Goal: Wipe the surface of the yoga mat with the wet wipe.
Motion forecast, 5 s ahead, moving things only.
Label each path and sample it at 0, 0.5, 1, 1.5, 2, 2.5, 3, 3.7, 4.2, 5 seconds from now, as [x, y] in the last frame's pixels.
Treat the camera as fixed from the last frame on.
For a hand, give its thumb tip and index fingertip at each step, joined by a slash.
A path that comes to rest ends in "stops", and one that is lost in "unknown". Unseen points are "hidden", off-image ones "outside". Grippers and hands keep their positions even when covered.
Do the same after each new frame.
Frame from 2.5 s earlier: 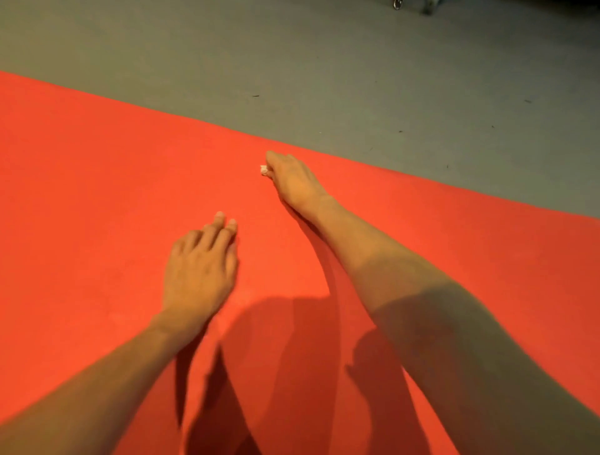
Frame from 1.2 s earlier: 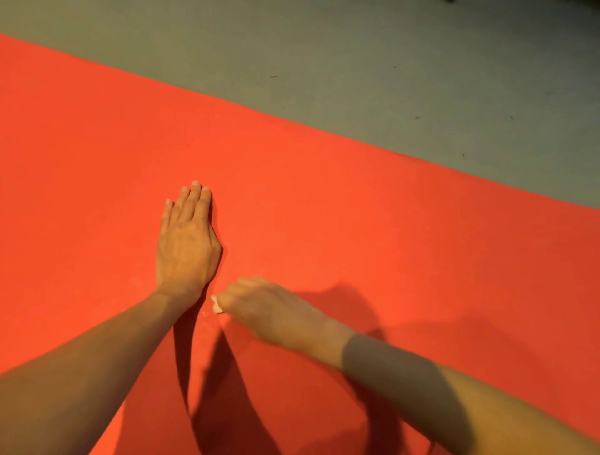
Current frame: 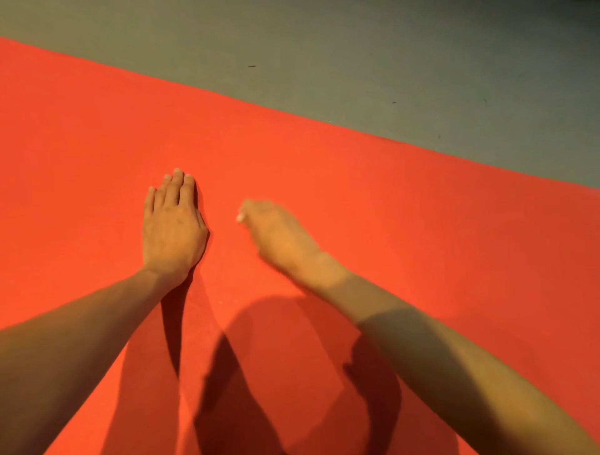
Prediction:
white wet wipe: [241, 218] [231, 264] [289, 251] [359, 250] [379, 292] [330, 354] [258, 427] [304, 454] [342, 447] outside
left hand: [188, 209]/[185, 177] [193, 230]/[199, 213] [194, 260]/[207, 249] [196, 275]/[203, 254] [236, 295]/[259, 259] [249, 299]/[267, 269] [257, 300]/[266, 270] [249, 319]/[267, 271] [260, 332]/[271, 286] outside
right hand: [254, 222]/[248, 220] [240, 268]/[242, 271] [299, 260]/[294, 254] [365, 252]/[369, 254] [384, 298]/[387, 305] [337, 374]/[325, 361] [268, 434]/[268, 433] outside outside outside

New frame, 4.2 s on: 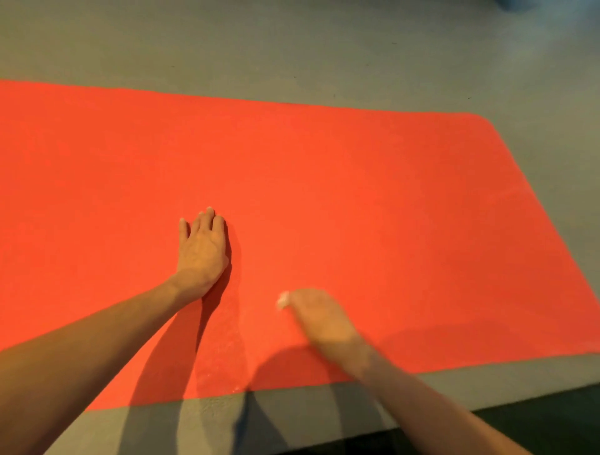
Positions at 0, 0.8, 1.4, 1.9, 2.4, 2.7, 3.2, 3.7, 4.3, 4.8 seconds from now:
white wet wipe: [283, 300] [391, 314] [442, 326] [316, 287] [378, 292] [358, 293] [262, 323] [249, 293] [326, 249] [286, 231]
red yoga mat: [206, 225] [206, 225] [266, 220] [215, 196] [199, 195] [199, 201] [192, 212] stops
left hand: [214, 251]/[217, 217] [337, 380]/[337, 337] [357, 378]/[371, 370] [236, 335]/[261, 328] [213, 338]/[218, 310] [228, 328]/[220, 320] [258, 352]/[251, 336] [210, 282]/[215, 264] [213, 272]/[217, 260] [206, 267]/[219, 245]
right hand: [290, 310]/[286, 303] [394, 319]/[395, 329] [443, 335]/[445, 347] [319, 290]/[319, 299] [383, 298]/[386, 305] [357, 295]/[364, 306] [273, 334]/[265, 325] [260, 312]/[255, 303] [325, 260]/[330, 252] [294, 231]/[296, 235]

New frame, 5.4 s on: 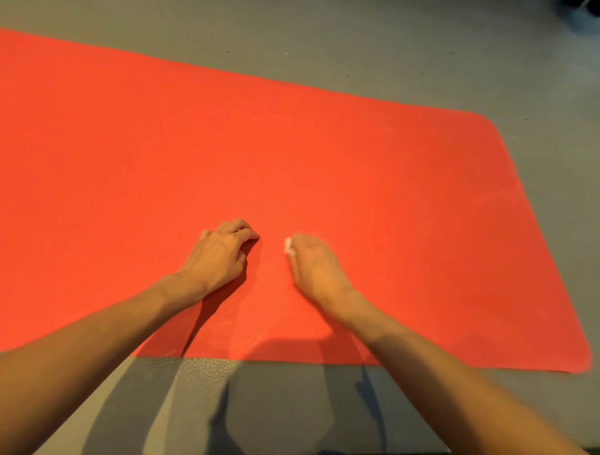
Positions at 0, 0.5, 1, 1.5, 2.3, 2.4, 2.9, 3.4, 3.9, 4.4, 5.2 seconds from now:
white wet wipe: [289, 246] [312, 265] [366, 264] [386, 297] [363, 337] [397, 335] [389, 375] [377, 394] [391, 372] [348, 305] [348, 233]
red yoga mat: [230, 202] [230, 202] [224, 205] [241, 228] [248, 230] stops
left hand: [236, 249]/[256, 233] [274, 354]/[279, 309] [272, 347]/[263, 334] [288, 408]/[279, 374] [319, 306]/[328, 300] [323, 309]/[334, 300] [352, 309]/[352, 304] [367, 300]/[375, 287] [356, 301]/[364, 291] [308, 285]/[322, 258] [269, 235]/[274, 206]
right hand: [297, 257]/[295, 255] [315, 270]/[318, 273] [372, 269]/[373, 268] [389, 304]/[397, 308] [366, 339]/[366, 348] [401, 338]/[403, 349] [394, 387]/[397, 393] [387, 407]/[382, 401] [393, 390]/[394, 392] [354, 316]/[353, 315] [350, 233]/[353, 235]

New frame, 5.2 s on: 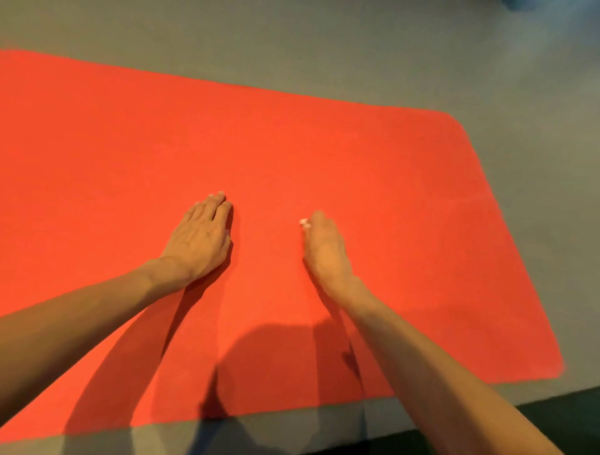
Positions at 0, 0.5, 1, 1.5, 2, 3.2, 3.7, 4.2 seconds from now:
white wet wipe: [305, 223] [308, 213] [214, 232] [218, 191] [234, 140] [222, 90] [325, 102] [318, 120]
left hand: [221, 235]/[224, 203] [222, 227]/[222, 197] [191, 218]/[191, 191] [203, 170]/[202, 147] [208, 150]/[186, 125] stops
right hand: [306, 223]/[310, 224] [313, 210]/[318, 214] [227, 241]/[223, 238] [224, 199]/[225, 197] [238, 149]/[242, 145] [228, 90]/[231, 92] [329, 106]/[326, 110] [323, 128]/[322, 126]

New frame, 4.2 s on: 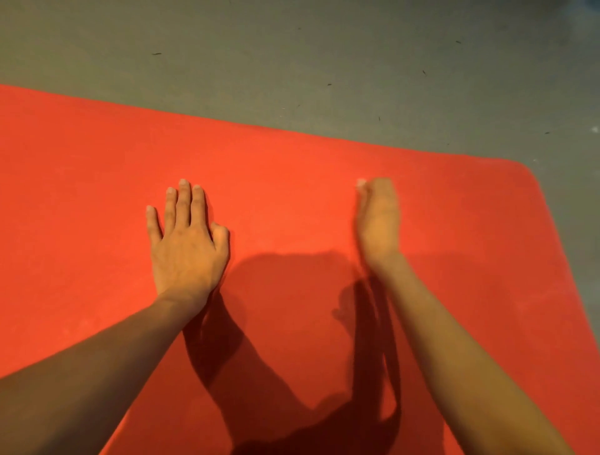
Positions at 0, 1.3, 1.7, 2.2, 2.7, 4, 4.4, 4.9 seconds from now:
white wet wipe: [361, 183] [242, 206] [196, 343] [185, 426] [265, 375] [493, 396] outside outside
left hand: [213, 225]/[192, 189] [200, 225]/[201, 197] [177, 262]/[195, 227] [153, 305]/[181, 270] [160, 320]/[180, 286] [269, 358]/[289, 315] [320, 378]/[344, 345] outside
right hand: [366, 193]/[366, 192] [244, 214]/[252, 220] [210, 341]/[217, 337] [204, 421]/[200, 422] [276, 383]/[271, 381] [497, 404]/[498, 418] outside outside

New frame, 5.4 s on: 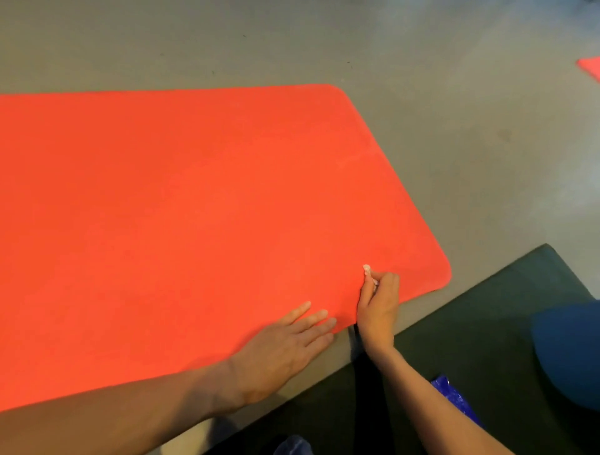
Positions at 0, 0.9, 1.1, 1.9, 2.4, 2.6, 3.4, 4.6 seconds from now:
white wet wipe: [367, 271] [276, 257] [167, 305] [325, 253] [335, 268] [306, 280] [293, 230] [190, 125]
red yoga mat: [164, 216] [74, 205] [71, 204] [71, 204] [107, 215] [116, 216] [118, 222] [118, 222]
left hand: [304, 353]/[324, 340] [162, 343]/[170, 326] [167, 345]/[162, 330] [226, 314]/[229, 300] [227, 354]/[223, 346] [235, 358]/[226, 344] [238, 250]/[223, 256] [164, 150]/[139, 127]
right hand: [367, 273]/[367, 279] [283, 263]/[280, 268] [180, 319]/[174, 318] [329, 254]/[332, 267] [334, 268]/[344, 278] [302, 282]/[308, 287] [294, 234]/[297, 238] [190, 125]/[193, 125]

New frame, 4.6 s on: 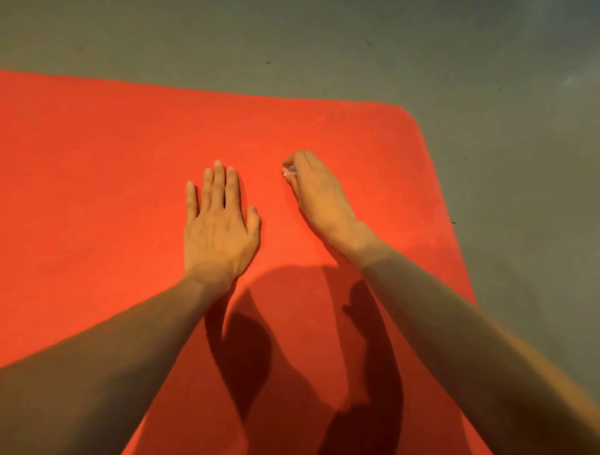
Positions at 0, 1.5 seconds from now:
right hand: [289, 172]/[292, 170] [426, 131]/[425, 128]

